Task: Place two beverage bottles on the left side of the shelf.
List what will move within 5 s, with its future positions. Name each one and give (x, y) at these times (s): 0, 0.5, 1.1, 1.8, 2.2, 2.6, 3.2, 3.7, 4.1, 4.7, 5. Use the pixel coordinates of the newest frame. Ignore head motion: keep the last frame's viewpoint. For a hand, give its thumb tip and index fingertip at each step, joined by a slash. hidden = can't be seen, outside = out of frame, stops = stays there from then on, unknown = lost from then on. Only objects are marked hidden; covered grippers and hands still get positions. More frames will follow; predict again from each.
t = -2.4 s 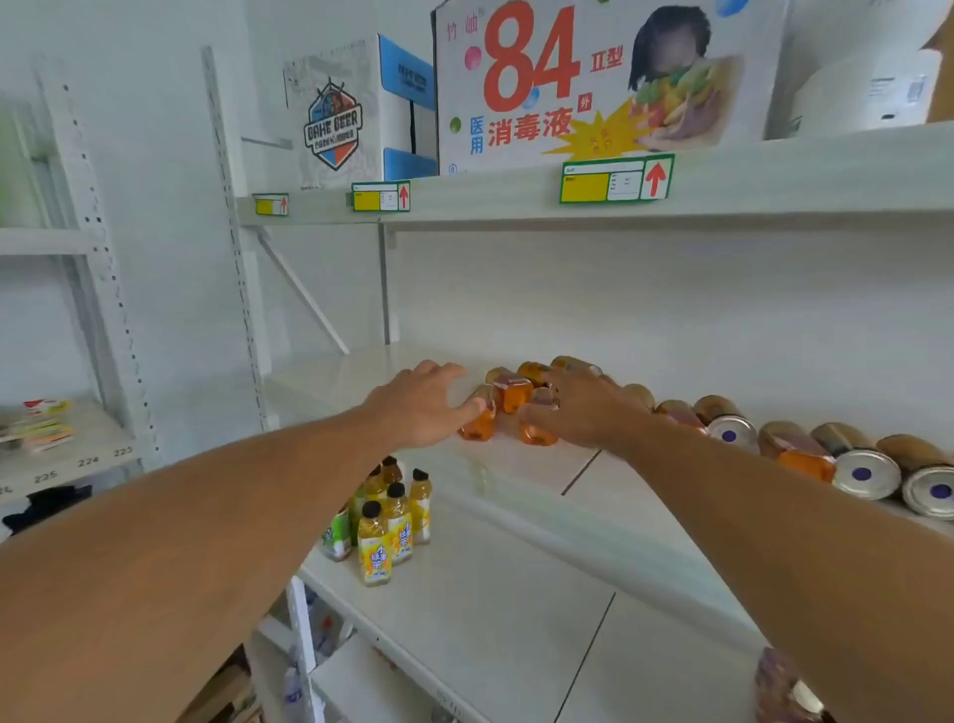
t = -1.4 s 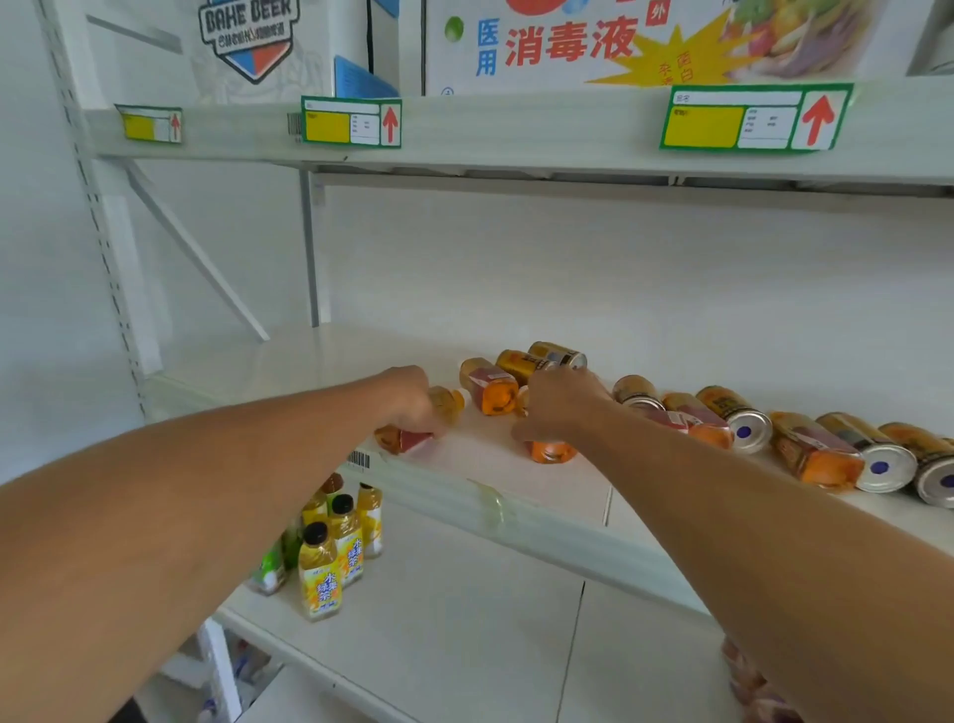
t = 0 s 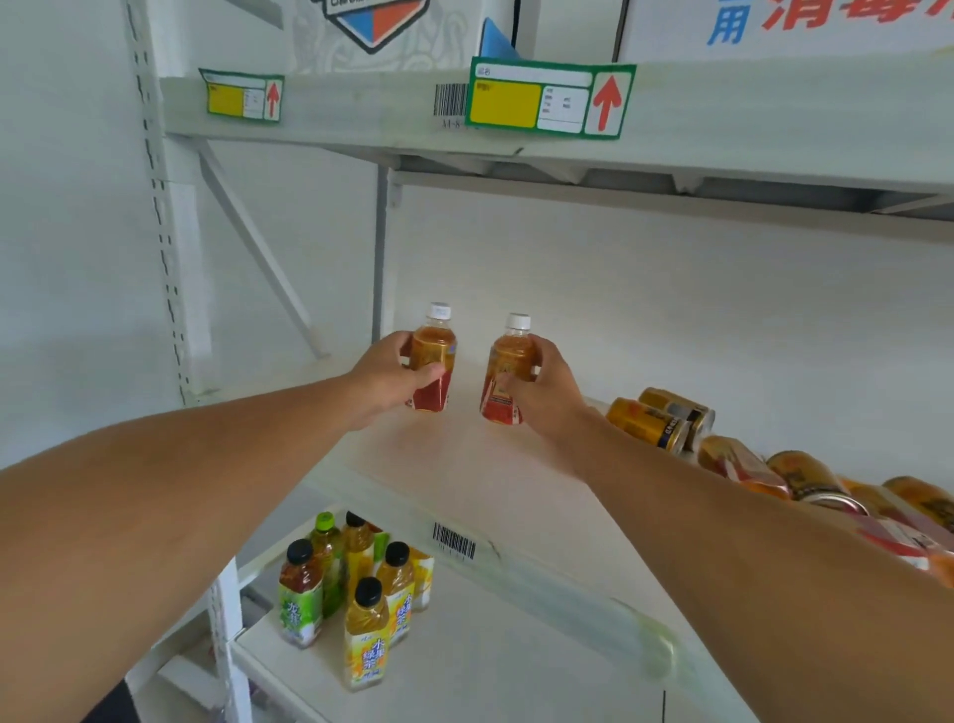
amber tea bottle with white cap: (432, 359) (449, 357) (453, 355) (456, 346) stops
amber tea bottle with white cap: (508, 371) (496, 366) (489, 360) stops
amber tea bottle with white cap: (602, 442) (602, 442) (602, 442) (602, 442) (602, 442) (602, 442) (602, 442) (586, 456) (573, 468) (634, 419) (551, 421)
amber tea bottle with white cap: (905, 547) (905, 547) (905, 547) (905, 547) (905, 547) (905, 547) (905, 547) (819, 539) (841, 576) (829, 478) (764, 480)
left hand: (442, 364)/(427, 341) (453, 359)/(443, 337) (446, 370)/(444, 352) (443, 381)/(419, 333) (489, 363)/(473, 316) (613, 409)/(576, 366) (687, 466)/(631, 427) (671, 451)/(630, 438) (623, 499)/(573, 444) (680, 452)/(632, 425) (585, 462)/(552, 417)
right hand: (507, 379)/(524, 336) (494, 374)/(511, 337) (482, 373)/(497, 354) (479, 374)/(524, 342) (542, 366)/(579, 344) (730, 426)/(746, 398) (887, 573)/(854, 524) (823, 581)/(824, 526) (833, 613)/(825, 536) (826, 456)/(817, 458) (759, 456)/(766, 448)

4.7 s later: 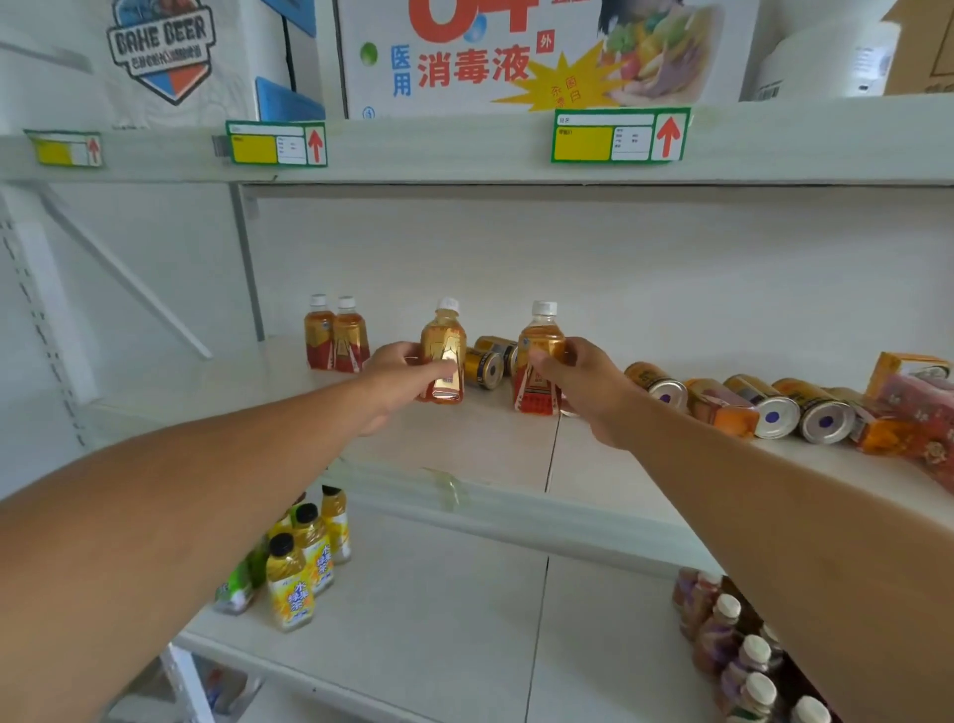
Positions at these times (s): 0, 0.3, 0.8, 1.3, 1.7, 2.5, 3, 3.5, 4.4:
amber tea bottle with white cap: (443, 353) (379, 364) (310, 363) (271, 345) (286, 341) (309, 344) stops
amber tea bottle with white cap: (540, 361) (503, 370) (421, 366) (350, 352) (333, 348) stops
left hand: (457, 365)/(438, 357) (395, 383)/(377, 361) (315, 383)/(303, 361) (267, 364)/(266, 348) (282, 358)/(282, 339) (293, 362)/(304, 348) (296, 359)/(303, 348) (276, 368)/(254, 334) (404, 394)/(373, 354)
right hand: (531, 347)/(536, 351) (496, 355)/(506, 351) (412, 353)/(426, 352) (339, 337)/(358, 338) (322, 339)/(339, 333) (329, 361)/(340, 353) (328, 359)/(346, 353) (331, 368)/(374, 334) (530, 418)/(547, 393)

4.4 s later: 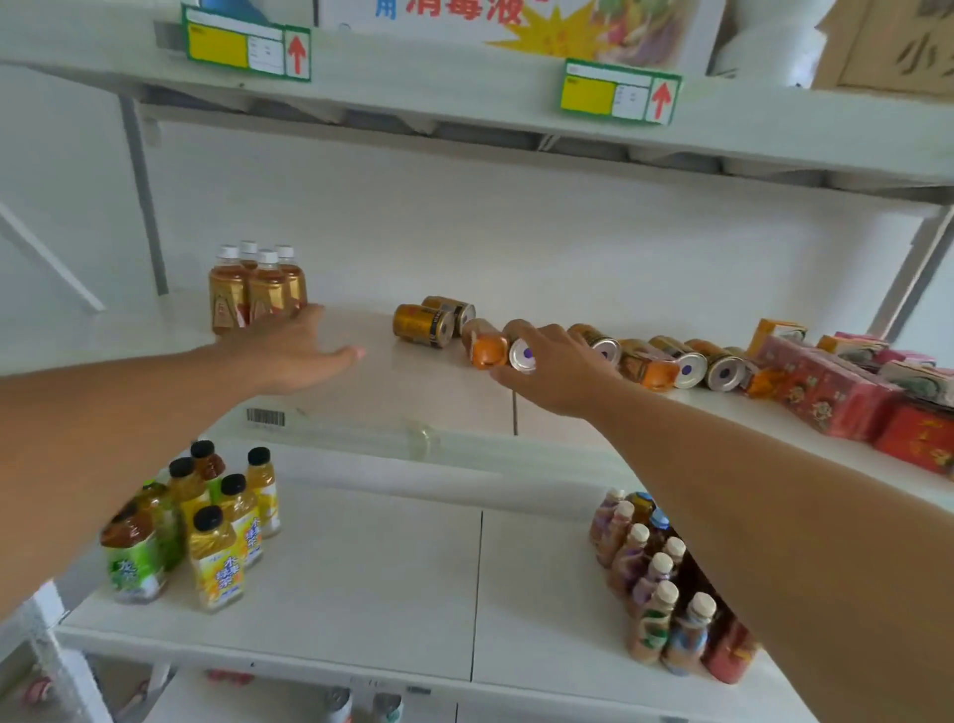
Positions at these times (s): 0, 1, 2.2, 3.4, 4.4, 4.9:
amber tea bottle with white cap: (483, 343) (487, 348) (457, 388) (416, 326) (181, 343) (175, 339)
amber tea bottle with white cap: hidden (564, 355) (602, 394) (541, 322) (326, 338) (316, 330)
left hand: (371, 344)/(326, 305) (504, 326)/(488, 306) (493, 384)/(472, 383) (441, 334)/(409, 305) (195, 352)/(173, 316) (186, 345)/(167, 313)
right hand: (497, 367)/(508, 346) (568, 346)/(573, 321) (598, 378)/(606, 354) (546, 322)/(549, 318) (318, 340)/(335, 320) (304, 328)/(321, 312)

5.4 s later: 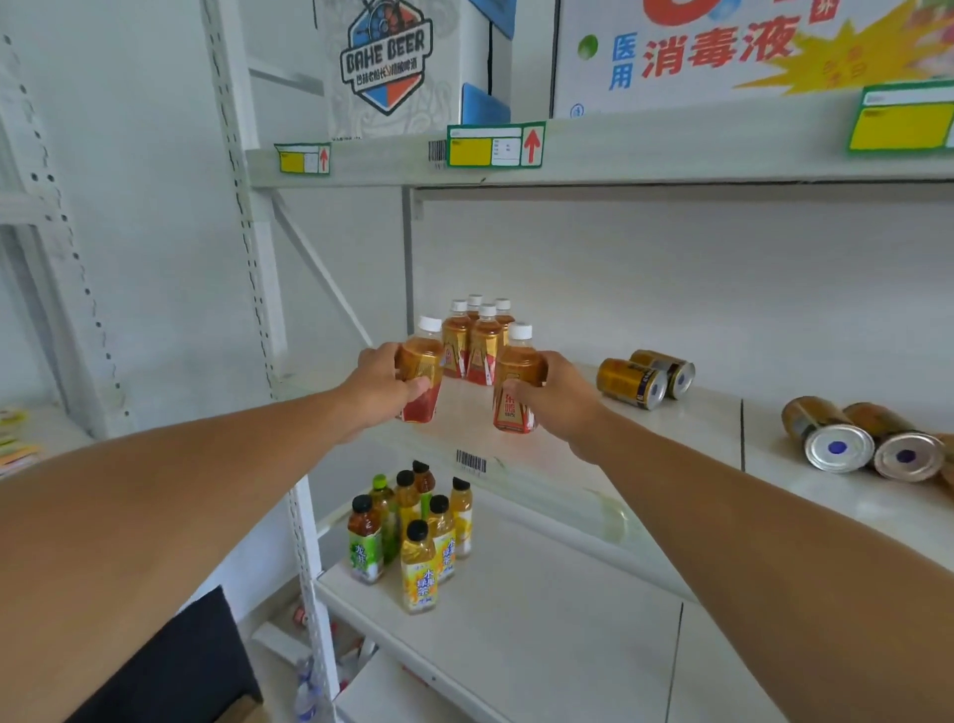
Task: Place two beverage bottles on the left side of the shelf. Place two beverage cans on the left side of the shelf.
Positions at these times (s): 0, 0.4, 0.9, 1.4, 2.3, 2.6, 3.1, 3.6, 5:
amber tea bottle with white cap: (420, 371) (420, 355) (432, 354) (439, 349) stops
amber tea bottle with white cap: (517, 380) (493, 363) (474, 361) (471, 355) stops
left hand: (427, 379)/(413, 350) (422, 361)/(417, 336) (428, 361)/(432, 330) (434, 356)/(439, 337) (425, 379)/(419, 330) (435, 383)/(417, 342) (482, 421)/(451, 373) (538, 434)/(516, 376) (672, 392)/(629, 361)
right hand: (509, 378)/(520, 361) (487, 362)/(499, 348) (467, 361)/(479, 350) (464, 367)/(484, 363) (468, 368)/(509, 345) (508, 387)/(552, 356) (595, 430)/(623, 398) (650, 449)/(688, 412) (684, 388)/(696, 365)

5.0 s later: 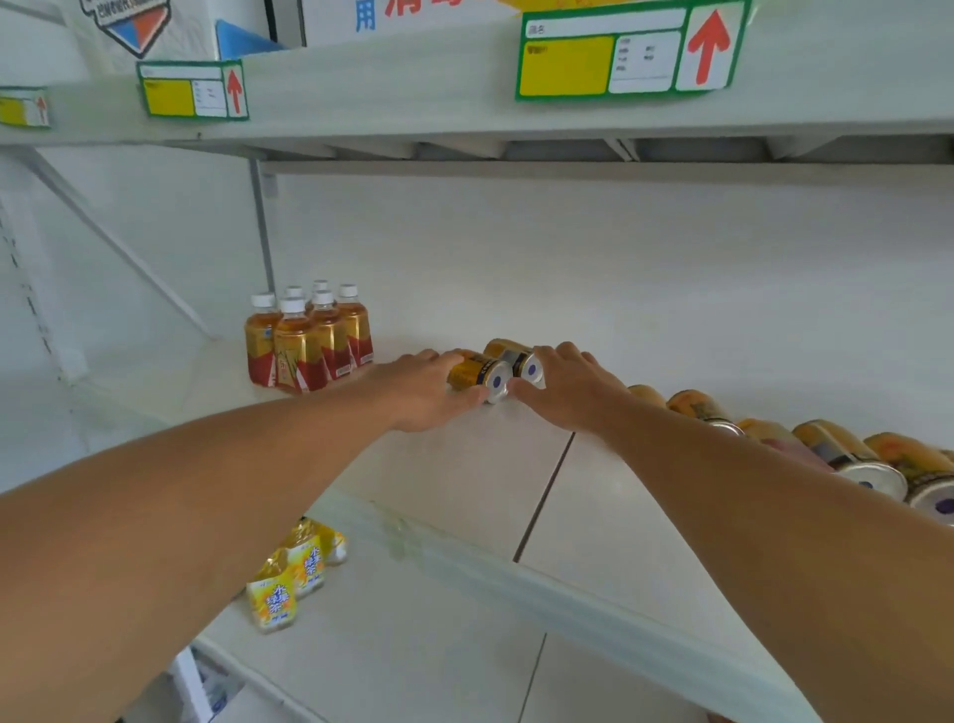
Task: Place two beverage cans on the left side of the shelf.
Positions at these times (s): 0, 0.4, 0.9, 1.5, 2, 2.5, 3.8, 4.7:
small gold can: (479, 376) (491, 375) (451, 384) (437, 370) (433, 349) (363, 355) (387, 342) (411, 351)
small gold can: (514, 361) (514, 361) (506, 363) (515, 374) (519, 346) (470, 353) (443, 344) (448, 357)
left hand: (489, 386)/(463, 351) (496, 357)/(491, 349) (471, 355)/(466, 366) (454, 375)/(424, 373) (451, 356)/(428, 345) (384, 365)/(365, 340) (401, 354)/(387, 338) (417, 361)/(400, 339)
right hand: (512, 380)/(536, 355) (520, 345)/(535, 331) (499, 358)/(508, 345) (500, 379)/(530, 364) (498, 348)/(530, 334) (444, 356)/(482, 332) (421, 348)/(462, 326) (429, 366)/(462, 350)

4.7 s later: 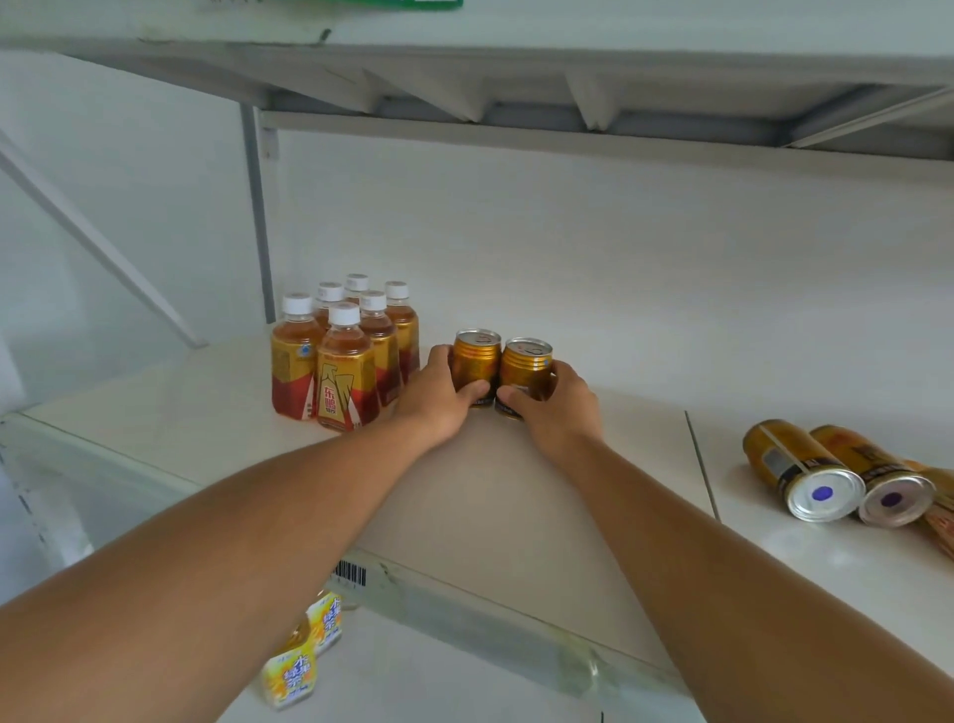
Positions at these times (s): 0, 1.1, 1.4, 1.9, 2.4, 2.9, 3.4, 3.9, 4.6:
small gold can: (802, 470) (802, 470) (802, 470) (802, 470) (802, 470) (802, 470) (814, 478) (743, 474) (732, 424)
small gold can: (873, 476) (873, 476) (873, 476) (873, 476) (873, 476) (873, 476) (881, 484) (874, 497) (851, 449)
left hand: (486, 380)/(456, 351) (468, 386)/(441, 324) (483, 416)/(465, 343) (578, 486)/(557, 412) (755, 524)/(701, 442) (903, 471)/(813, 424) (858, 449)/(799, 458) (785, 475)/(740, 472) (782, 450)/(719, 417)
right hand: (504, 388)/(536, 365) (501, 391)/(565, 350) (548, 407)/(598, 369) (656, 492)/(688, 425) (933, 604)/(943, 538) outside/(947, 435) (887, 442)/(886, 449) (841, 490)/(875, 471) (815, 453)/(865, 436)

